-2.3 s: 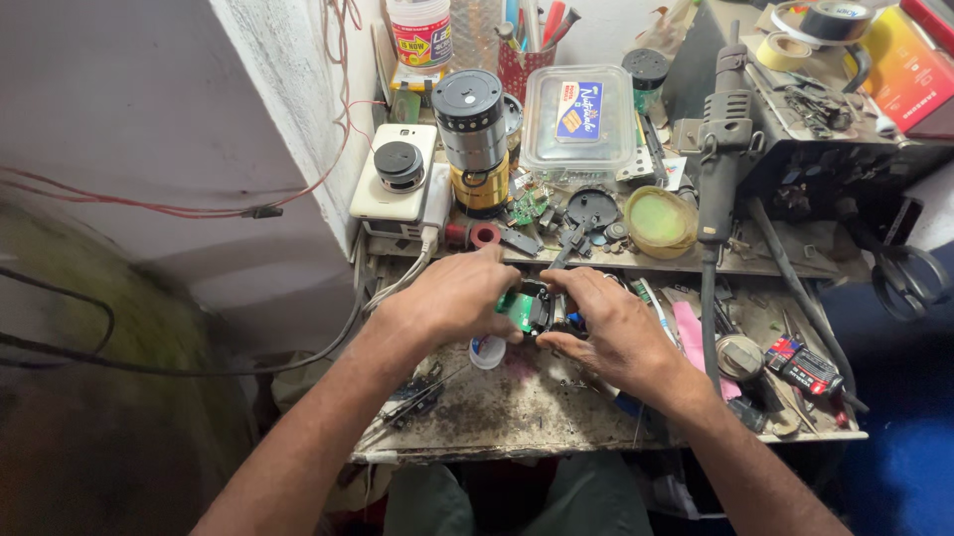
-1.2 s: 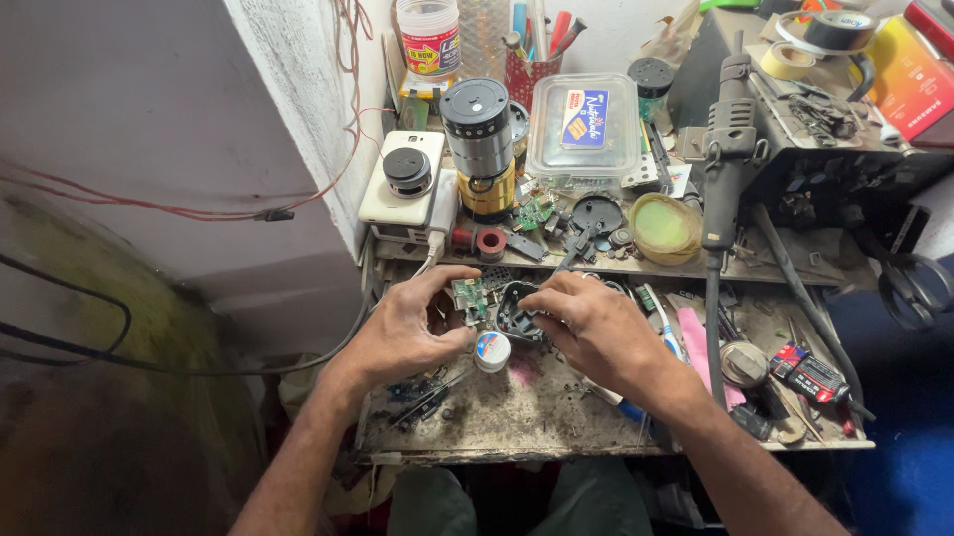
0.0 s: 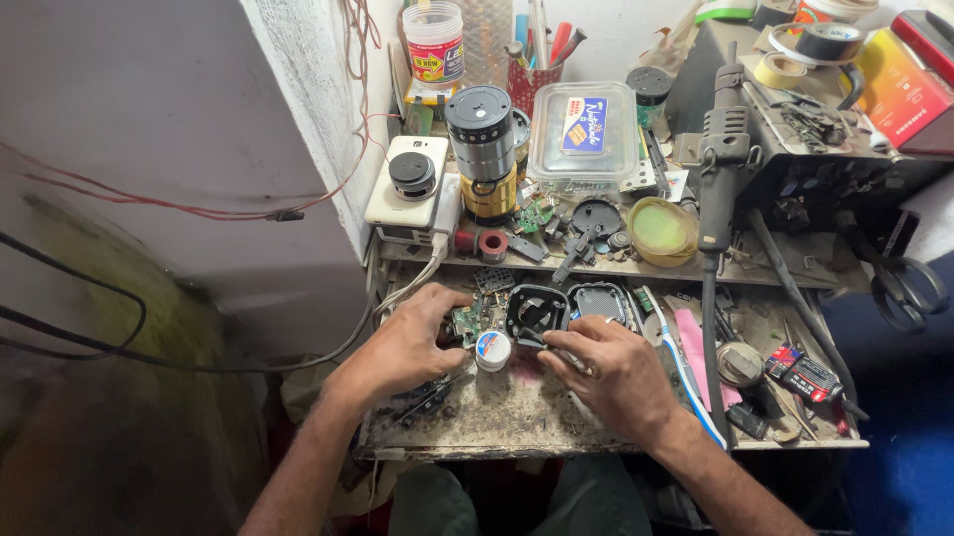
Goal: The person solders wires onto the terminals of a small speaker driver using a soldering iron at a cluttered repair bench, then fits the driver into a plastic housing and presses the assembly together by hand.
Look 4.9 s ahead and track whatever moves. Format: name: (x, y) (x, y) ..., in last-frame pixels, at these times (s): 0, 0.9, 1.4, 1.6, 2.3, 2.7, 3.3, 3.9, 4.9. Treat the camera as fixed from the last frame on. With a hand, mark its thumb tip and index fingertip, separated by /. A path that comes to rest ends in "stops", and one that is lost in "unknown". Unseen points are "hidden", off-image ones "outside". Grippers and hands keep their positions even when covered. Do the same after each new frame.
small round speaker driver: (739, 362) (739, 362) (748, 367) (751, 362) (615, 369) (657, 348) (943, 392) (932, 385) (688, 382)
pink cloth: (695, 348) (695, 348) (695, 348) (695, 348) (576, 424) (581, 415) (785, 352) (790, 326) (776, 322)
left hand: (465, 357)/(467, 301) (542, 391)/(542, 377) (512, 410)/(500, 381) (506, 417)/(487, 378) (504, 413)/(492, 387) (546, 423)/(542, 405) (778, 320)/(782, 313) (770, 363)/(799, 310) (542, 319)/(522, 317)
right hand: (548, 358)/(550, 339) (566, 404)/(563, 394) (731, 392)/(771, 335) (733, 383)/(773, 331) (610, 394)/(619, 340) (647, 371)/(668, 320) (949, 411)/(936, 377) (935, 402)/(926, 368) (724, 384)/(674, 371)

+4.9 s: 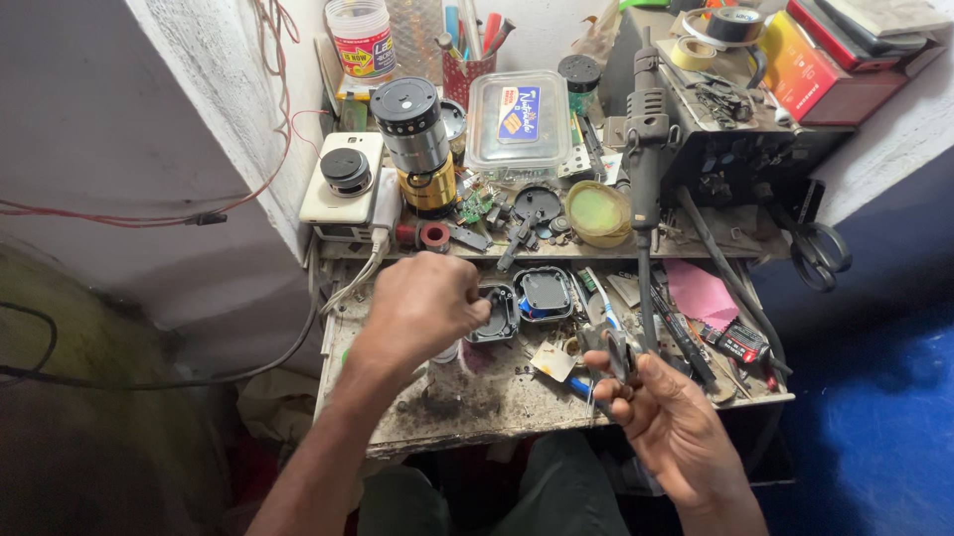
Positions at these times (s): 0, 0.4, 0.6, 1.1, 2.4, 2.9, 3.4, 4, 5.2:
small round speaker driver: (620, 357) (595, 370) (600, 384) (569, 440) (519, 438) (506, 435) (512, 432) (515, 418) (518, 406)
small black plastic insert: (489, 310) (458, 317) (441, 321) (397, 331) stops
left hand: (483, 308)/(464, 308) (408, 329)/(388, 324) (412, 311)/(393, 303) (501, 464)/(506, 405) (525, 474)/(500, 403) (510, 468)/(491, 371) (490, 462)/(517, 350) (494, 433)/(493, 412) (452, 414)/(448, 387)
right hand: (654, 356)/(611, 349) (639, 362)/(569, 364) (640, 375)/(563, 383) (595, 464)/(553, 419) (515, 472)/(565, 396) (527, 485)/(551, 402) (542, 433)/(540, 416) (531, 432)/(540, 420) (536, 418)/(545, 404)

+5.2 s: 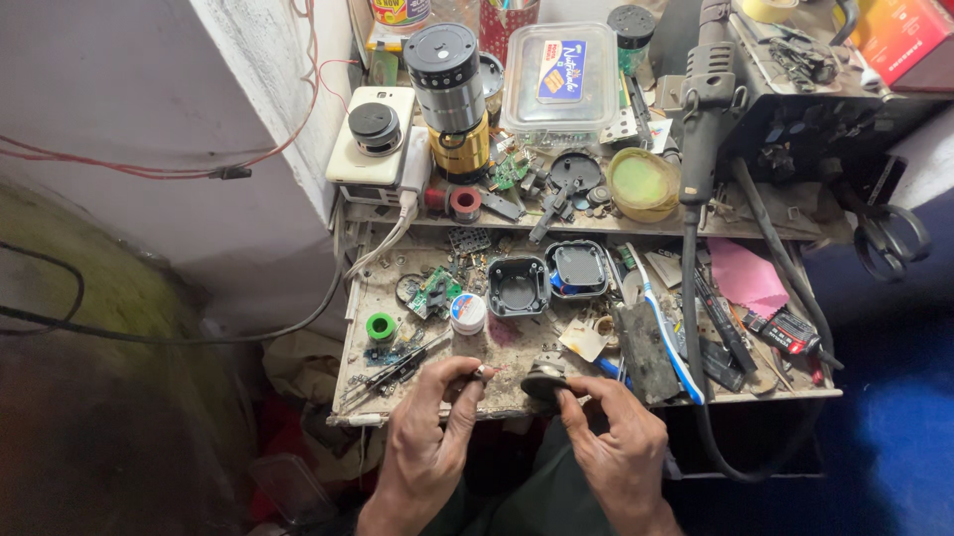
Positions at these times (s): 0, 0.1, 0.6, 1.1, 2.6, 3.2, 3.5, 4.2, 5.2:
small round speaker driver: (547, 381) (551, 376) (536, 395) (524, 404) (511, 400) stops
blue and white toothbrush: (663, 325) (663, 325) (663, 325) (663, 325) (669, 311) (670, 305) (658, 317) stops
dark grey rectangular block: (650, 353) (650, 353) (650, 353) (650, 353) (650, 353) (645, 337) (648, 321) (523, 365) (529, 371)
short wire with white connector: (484, 372) (478, 373) hidden hidden hidden hidden hidden hidden (424, 485)
left hand: (479, 386)/(476, 358) (481, 390)/(479, 356) (516, 406)/(522, 380) (505, 414)/(508, 393) (494, 416)/(495, 390) (495, 417)/(497, 388) (497, 414)/(499, 387) (500, 416)/(501, 391) (418, 496)/(406, 445)
right hand: (563, 394)/(574, 380) (568, 390)/(579, 381) (549, 412)/(560, 401) (541, 421)/(549, 408) (642, 362)/(675, 327) (636, 361)/(675, 328) (636, 352)/(678, 307) (542, 395)/(527, 337) (683, 341)/(688, 321)

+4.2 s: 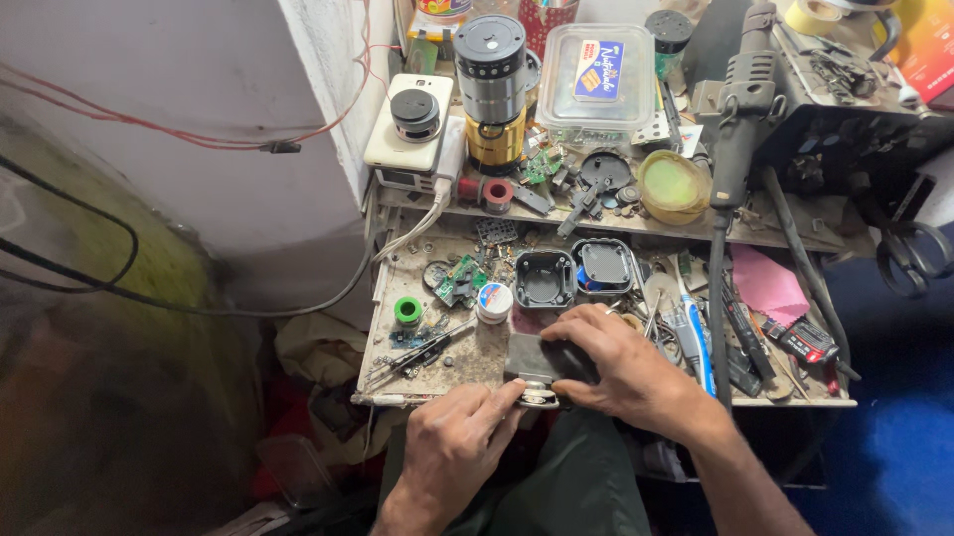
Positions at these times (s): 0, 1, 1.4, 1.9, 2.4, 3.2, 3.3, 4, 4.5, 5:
metal tweezers: hidden hidden (649, 327) (733, 286) (602, 266) (578, 253) (566, 248) (516, 240) (516, 239) (622, 345)
short wire with white connector: hidden (434, 473) (489, 499) (355, 411) hidden hidden hidden hidden hidden hidden
left hand: (517, 410)/(520, 384) (428, 484)/(419, 432) (481, 518)/(471, 464) (371, 412)/(385, 379) (445, 307)/(427, 281) (450, 293)/(434, 266) (443, 296)/(426, 256) (446, 290)/(422, 263) (446, 288)/(421, 259) (480, 388)/(472, 357)
right hand: (558, 392)/(547, 334) (701, 348)/(708, 328) (634, 354)/(652, 365) (692, 315)/(686, 307) (574, 277)/(574, 272) (552, 265)/(549, 256) (541, 257)/(536, 248) (489, 253)/(488, 252) (488, 252)/(486, 251) (622, 356)/(618, 338)

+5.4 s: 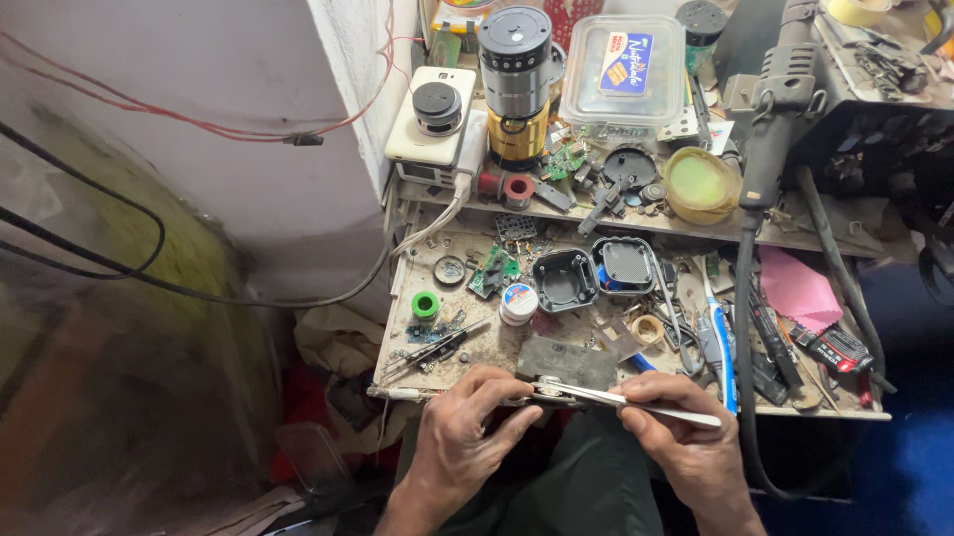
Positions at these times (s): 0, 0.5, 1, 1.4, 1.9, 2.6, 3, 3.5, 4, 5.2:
metal tweezers: (629, 402) (620, 406) (633, 409) (632, 411) (642, 413) (633, 414) (637, 414) (639, 411) (671, 405) (679, 323)
short wire with white connector: (528, 392) (530, 391) (531, 391) (532, 391) (533, 390) (532, 390) (533, 391) (533, 390) (527, 394) (462, 430)
left hand: (534, 412)/(525, 387) (532, 405)/(527, 391) (533, 406)/(530, 392) (532, 405)/(530, 390) (532, 403)/(529, 391) (532, 405)/(530, 391) (533, 405)/(530, 390) (534, 405)/(529, 390) (534, 404)/(525, 385) (459, 419)/(460, 393)
right hand: (630, 417)/(633, 395) (616, 419)/(620, 399) (631, 422)/(638, 408) (633, 427)/(639, 412) (642, 427)/(649, 410) (638, 434)/(641, 415) (642, 428)/(645, 410) (645, 426)/(648, 406) (675, 421)/(677, 395) (538, 452)/(540, 422)

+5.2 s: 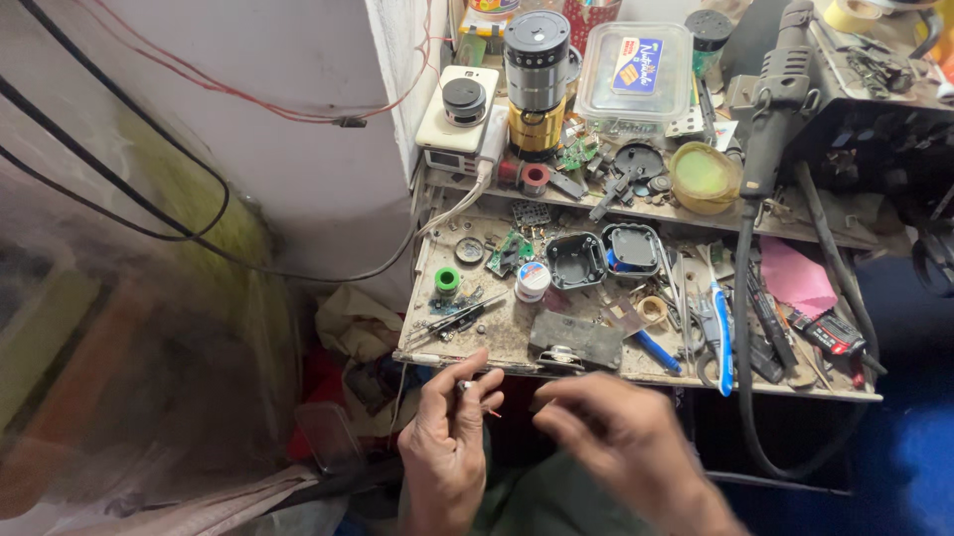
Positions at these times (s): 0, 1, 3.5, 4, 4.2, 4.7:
short wire with white connector: (477, 399) (507, 415) hidden hidden hidden hidden
blue-handled soldering iron: hidden hidden hidden hidden (49, 389) (589, 496)
left hand: (474, 388)/(476, 365) (502, 431)/(502, 415) outside (8, 186)/outside (177, 523)/(91, 535) (588, 504)/(588, 463)
right hand: (547, 422)/(549, 394) (518, 435)/(517, 421) unknown

